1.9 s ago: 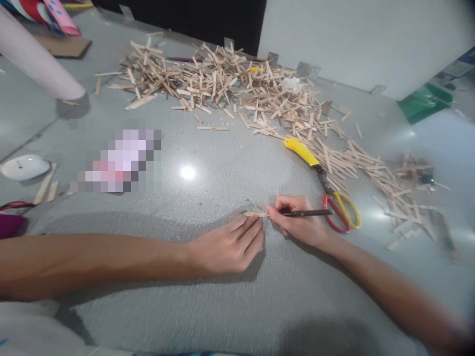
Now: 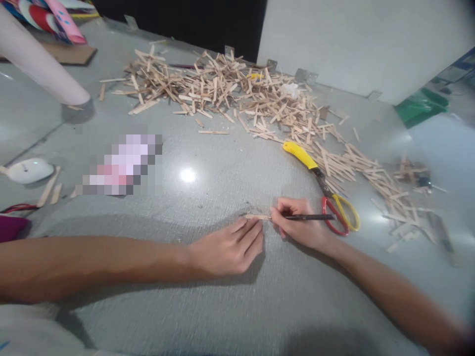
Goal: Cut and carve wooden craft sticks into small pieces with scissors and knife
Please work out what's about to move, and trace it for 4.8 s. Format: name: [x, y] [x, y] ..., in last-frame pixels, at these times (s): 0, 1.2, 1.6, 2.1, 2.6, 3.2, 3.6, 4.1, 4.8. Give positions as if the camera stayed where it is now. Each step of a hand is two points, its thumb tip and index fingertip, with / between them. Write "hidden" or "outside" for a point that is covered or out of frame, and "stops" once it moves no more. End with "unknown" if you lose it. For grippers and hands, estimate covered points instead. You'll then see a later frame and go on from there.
black pen: [303, 217] [301, 215] [301, 214] [300, 214] [298, 210] [297, 211] [298, 211] [299, 210] [295, 211]

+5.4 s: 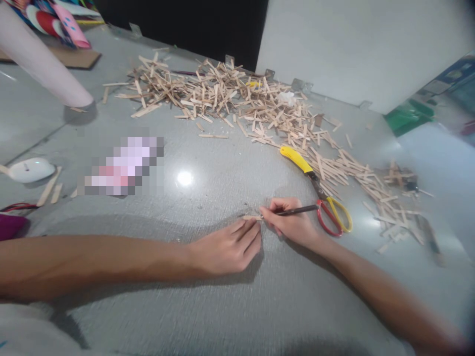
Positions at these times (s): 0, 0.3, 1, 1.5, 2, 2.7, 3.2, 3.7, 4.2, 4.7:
wooden craft stick: [253, 219] [254, 219] [254, 218] [253, 218] [252, 217] [253, 217] [252, 217] [257, 217] [259, 228] [258, 229]
left hand: [255, 244]/[260, 233] [255, 243]/[260, 233] [254, 242]/[260, 233] [255, 243]/[260, 233] [254, 243]/[259, 233] [254, 243]/[260, 234] [255, 247]/[260, 235] [252, 245]/[259, 236] [250, 245]/[262, 242] [233, 211]/[238, 216]
right hand: [255, 208]/[273, 224] [256, 207]/[275, 223] [261, 209]/[273, 224] [256, 207]/[271, 224] [255, 210]/[271, 225] [256, 210]/[272, 225] [258, 211]/[273, 225] [265, 200]/[277, 216] [261, 202]/[275, 214] [261, 202]/[273, 214]

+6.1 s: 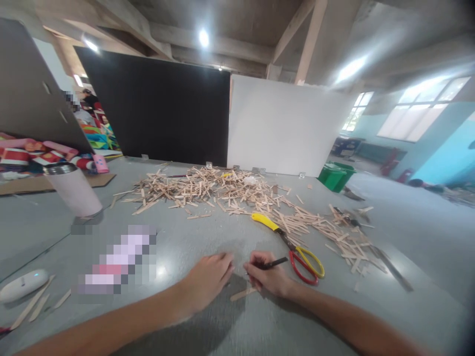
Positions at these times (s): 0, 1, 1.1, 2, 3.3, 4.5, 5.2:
black pen: [267, 266] [256, 238] [252, 234] [241, 242] stops
yellow utility knife: [267, 222] [267, 222] [267, 222] [267, 222] [273, 253] [276, 261] [275, 261]
wooden craft stick: [243, 294] [244, 279] [242, 281] [241, 279] [244, 284] [240, 275] [242, 273]
left hand: [230, 264]/[229, 272] [228, 274]/[231, 280] [228, 273]/[229, 279] [228, 274]/[234, 274] [233, 308]/[247, 306] [231, 302]/[243, 289] [235, 306]/[248, 284]
right hand: [240, 266]/[252, 274] [254, 250]/[255, 234] [255, 251]/[257, 230] [265, 237]/[261, 233] [255, 243]/[253, 245] [245, 259]/[253, 264] [253, 252]/[249, 262]

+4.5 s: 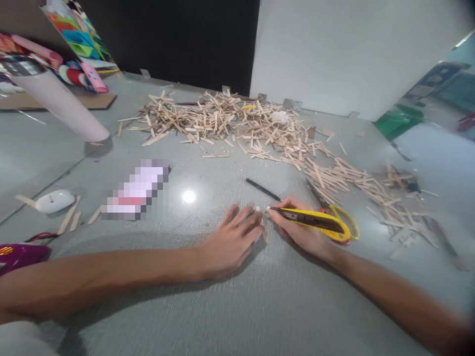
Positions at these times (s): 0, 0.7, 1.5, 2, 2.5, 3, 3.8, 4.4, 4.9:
yellow utility knife: [310, 220] [310, 219] [316, 271] [333, 267] [347, 241] [328, 219] [310, 227] [306, 228] [305, 227]
left hand: [249, 242]/[261, 234] [253, 246]/[268, 231] [277, 248]/[276, 254] [271, 233]/[266, 238] [267, 222]/[265, 238] [254, 203]/[252, 213] [261, 249]/[270, 229] stops
right hand: [269, 209]/[276, 215] [280, 204]/[272, 212] [304, 265]/[263, 203] [321, 246]/[267, 193] [326, 208]/[273, 180] [310, 195]/[277, 193] [272, 216]/[277, 226] [270, 218]/[272, 226] [270, 218]/[272, 227]

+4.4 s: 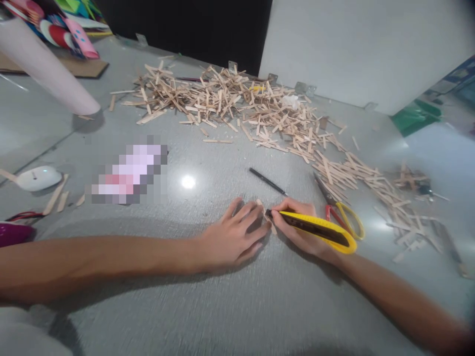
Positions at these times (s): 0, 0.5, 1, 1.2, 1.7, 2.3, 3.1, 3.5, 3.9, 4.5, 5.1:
yellow utility knife: [312, 226] [311, 225] [311, 228] [310, 233] [309, 238] [311, 240] [312, 236] [310, 241] [313, 242] [312, 235] [312, 235]
left hand: [259, 243]/[272, 224] [260, 244]/[271, 223] [260, 248]/[274, 228] [261, 250]/[273, 233] [262, 250]/[266, 236] [258, 247]/[268, 234] [259, 247]/[271, 235] [258, 247]/[276, 233] [258, 247]/[278, 231] [258, 249]/[277, 231] [259, 248]/[274, 233]
right hand: [273, 212]/[275, 221] [273, 212]/[275, 222] [272, 211]/[278, 224] [271, 212]/[278, 227] [272, 216]/[280, 228] stops

